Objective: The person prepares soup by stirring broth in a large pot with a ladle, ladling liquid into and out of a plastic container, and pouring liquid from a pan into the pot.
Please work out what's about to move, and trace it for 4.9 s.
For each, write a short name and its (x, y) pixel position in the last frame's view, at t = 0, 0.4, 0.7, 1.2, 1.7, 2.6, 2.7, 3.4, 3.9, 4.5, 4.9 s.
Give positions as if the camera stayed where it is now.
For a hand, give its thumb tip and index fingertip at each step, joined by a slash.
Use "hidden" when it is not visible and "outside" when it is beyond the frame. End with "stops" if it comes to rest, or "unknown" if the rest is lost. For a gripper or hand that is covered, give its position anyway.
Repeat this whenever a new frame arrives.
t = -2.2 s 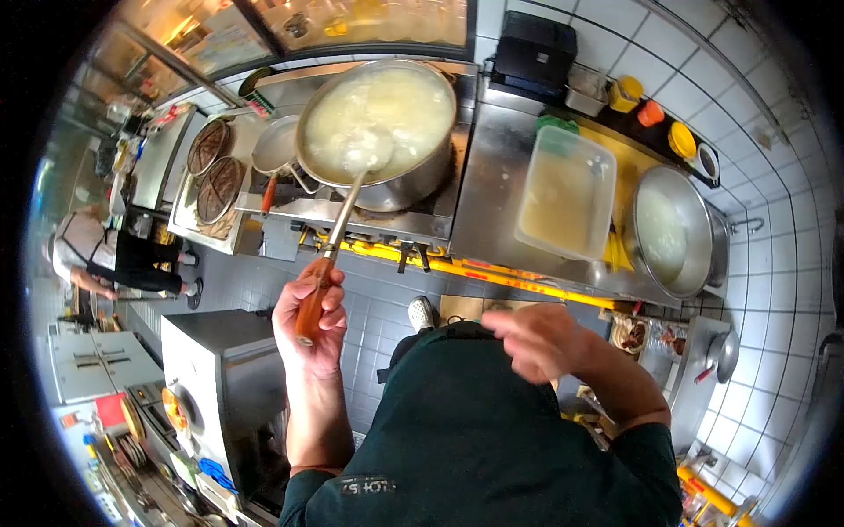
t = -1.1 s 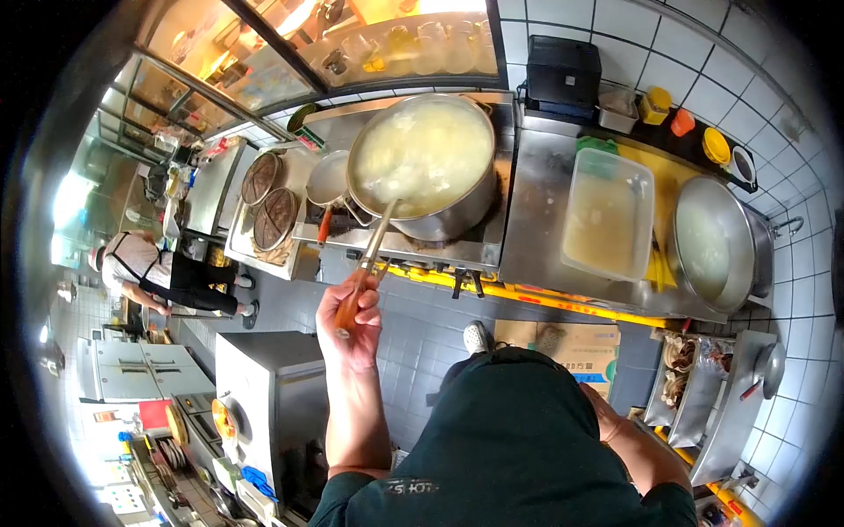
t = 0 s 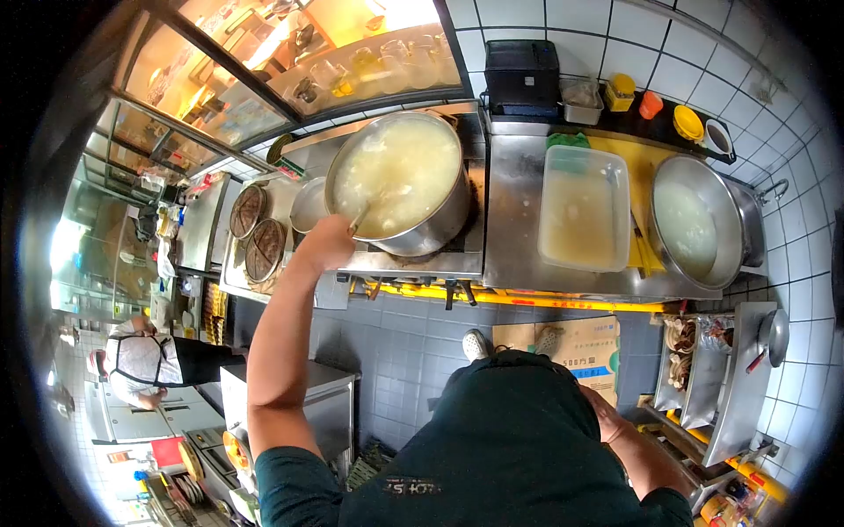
long steel ladle with wooden handle: (360, 217) (379, 231) (372, 228) (332, 227) (325, 203) (358, 185) (361, 181) (330, 223) (362, 233) (341, 233) (330, 228)
left hand: (345, 241)/(346, 245) (348, 254)/(360, 249) (327, 276)/(343, 265) (305, 297)/(311, 280) (319, 302)/(309, 277) (329, 236)/(333, 217) (329, 231)/(334, 214) (300, 238)/(301, 239) (316, 253)/(326, 253) (297, 288)/(313, 278) (291, 299)/(303, 286)
right hand: (572, 422)/(574, 388) (574, 418)/(576, 381) (575, 417)/(577, 380) (569, 415)/(569, 376) (572, 414)/(572, 376) (574, 415)/(578, 376) (573, 415)/(577, 377) (570, 414)/(573, 376) (572, 413)/(576, 373) (566, 414)/(563, 373) (566, 416)/(563, 376)

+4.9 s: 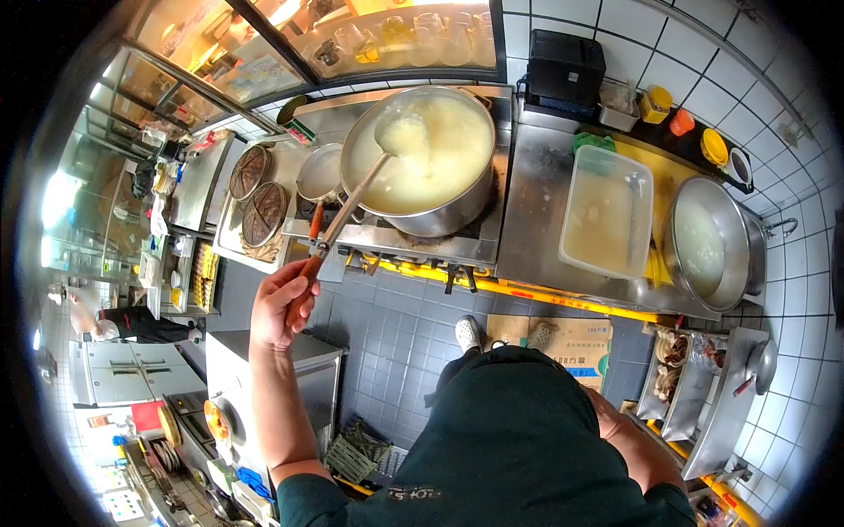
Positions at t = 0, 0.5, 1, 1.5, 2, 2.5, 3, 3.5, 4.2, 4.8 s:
long steel ladle with wooden handle: (353, 200) (353, 196) (362, 201) (387, 222) (397, 219) (558, 227) (587, 247) (599, 251) stops
left hand: (303, 276)/(315, 261) (305, 289)/(312, 268) (331, 304)/(325, 278) (394, 322)/(375, 293) (415, 320)/(412, 313) (513, 337)/(520, 309) (546, 309)/(547, 290) (573, 310)/(572, 295) (573, 325)/(571, 313) (565, 323)/(567, 306)
right hand: (568, 418)/(572, 379) (567, 418)/(571, 379) (567, 419)/(573, 377) (573, 420)/(580, 377) (579, 425)/(581, 388) (579, 426)/(583, 385) (581, 426)/(587, 390) (589, 427)/(595, 389) (610, 422)/(615, 383) (609, 422)/(614, 384)

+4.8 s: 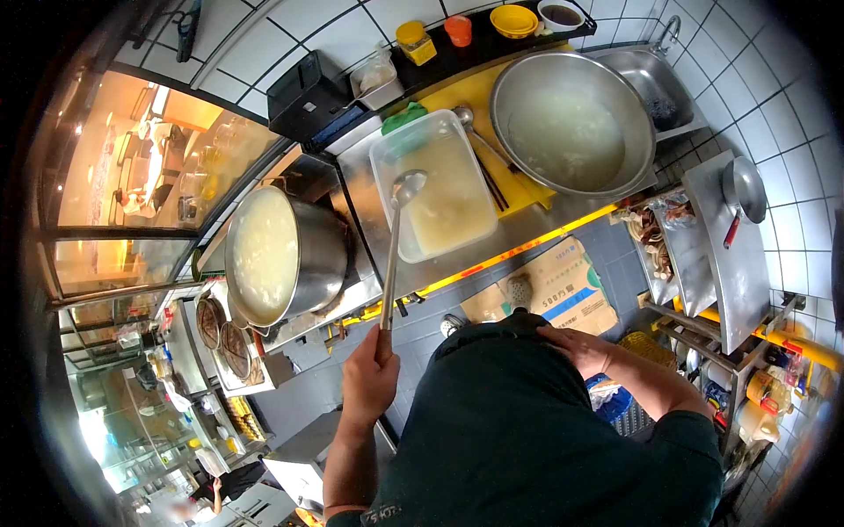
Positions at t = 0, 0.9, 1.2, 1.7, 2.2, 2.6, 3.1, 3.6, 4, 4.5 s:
long steel ladle with wooden handle: (392, 261) (392, 229) (399, 228) (405, 228) (395, 240) (378, 238) (368, 228) (375, 235) (383, 244) (392, 249)
left hand: (390, 351)/(386, 334) (406, 312)/(399, 297) (411, 306)/(404, 296) (421, 299)/(416, 287) (397, 281)/(403, 274) (347, 266)/(367, 261) (332, 240)/(361, 242) (343, 262)/(363, 261) (355, 281)/(377, 275) (380, 293)/(395, 277)
right hand: (564, 376)/(542, 341) (568, 378)/(541, 337) (527, 274)/(532, 268) (476, 231)/(478, 234) (468, 233)/(473, 236) (465, 228)/(470, 233) (471, 220)/(477, 228) (485, 218)/(486, 224) (489, 222)/(491, 226) (493, 233)/(495, 238)

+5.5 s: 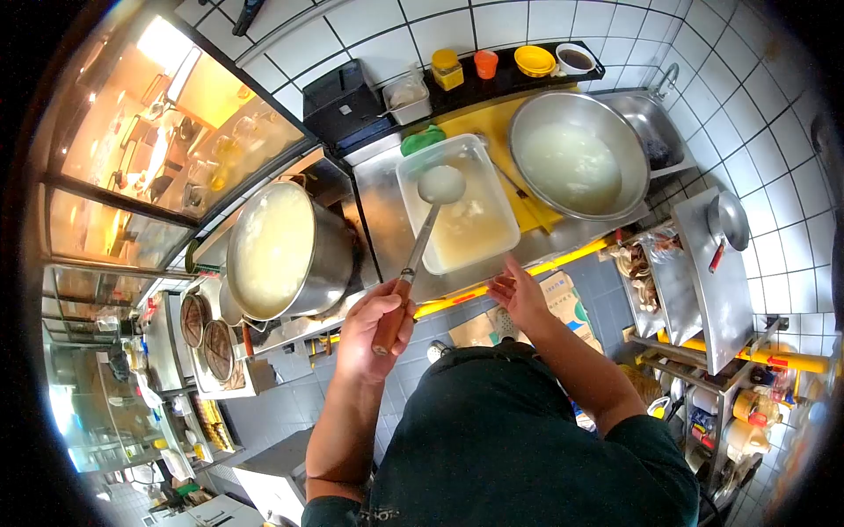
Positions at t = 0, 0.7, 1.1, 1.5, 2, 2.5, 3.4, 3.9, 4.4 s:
long steel ladle with wooden handle: (418, 250) (365, 255) (258, 303) (251, 342) (262, 350) stops
left hand: (391, 297)/(405, 281) (327, 318)/(353, 292) (243, 366)/(262, 337) (247, 386)/(257, 370) (263, 399)/(274, 381) stops
right hand: (512, 261)/(506, 271) (513, 309)/(513, 312) (533, 343)/(538, 347) unknown

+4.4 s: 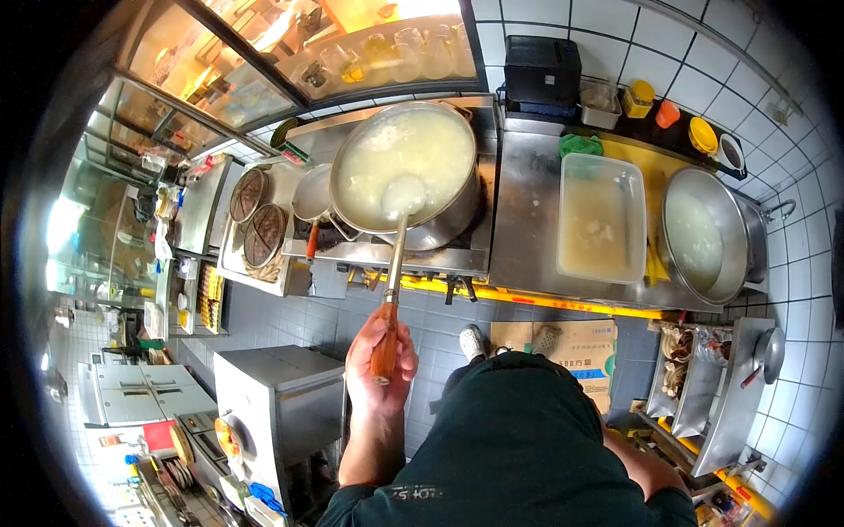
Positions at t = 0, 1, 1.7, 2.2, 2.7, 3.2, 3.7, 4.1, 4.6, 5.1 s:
long steel ladle with wooden handle: (396, 263) (394, 265) (393, 262) (377, 222) (373, 186) (362, 191) (346, 223) (372, 234) (356, 215) (327, 225)
left hand: (374, 321)/(396, 307) (375, 319)/(396, 306) (377, 316)/(394, 301) (368, 259)/(376, 248) (355, 255)/(359, 231) (342, 220)/(345, 208) (320, 248)/(324, 249) (333, 255)/(345, 251) (311, 272)/(323, 258) (316, 306)/(309, 281)

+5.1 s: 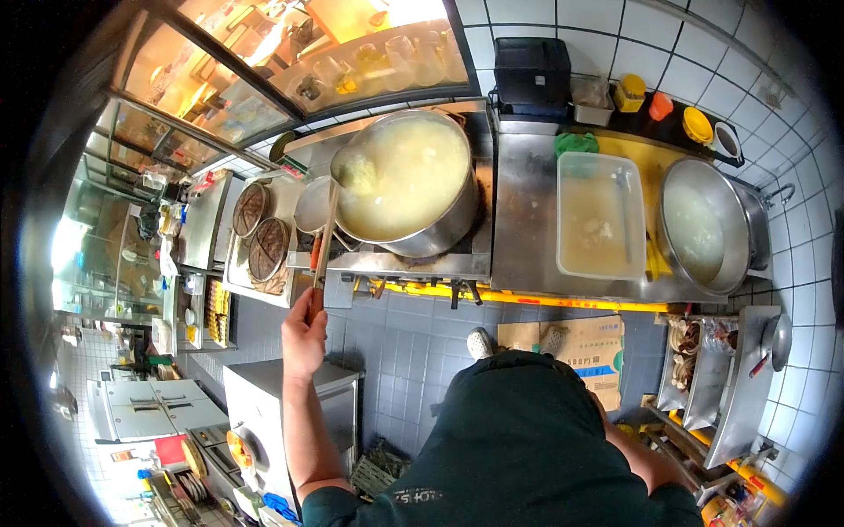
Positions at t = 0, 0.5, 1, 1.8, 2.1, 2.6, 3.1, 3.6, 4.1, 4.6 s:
long steel ladle with wooden handle: (327, 237) (364, 244) (362, 243) (374, 256) (375, 247) (555, 252) (599, 240) (591, 231) (583, 226) (591, 242)
left hand: (320, 317)/(312, 293) (376, 335)/(361, 301) (384, 337)/(372, 304) (395, 341)/(376, 312) (397, 338)/(375, 311) (512, 359)/(513, 309) (571, 267)/(580, 271) (558, 243)/(571, 256) (555, 240)/(569, 248) (570, 270)/(573, 265)
right hand: (588, 390)/(570, 390) (590, 372)/(592, 362) (622, 282)/(615, 283) (626, 271)/(619, 272) (625, 270)/(618, 272) (629, 261)/(625, 261) (633, 255)/(629, 260) (631, 253)/(627, 252) (632, 255)/(627, 254) (625, 269)/(619, 270)

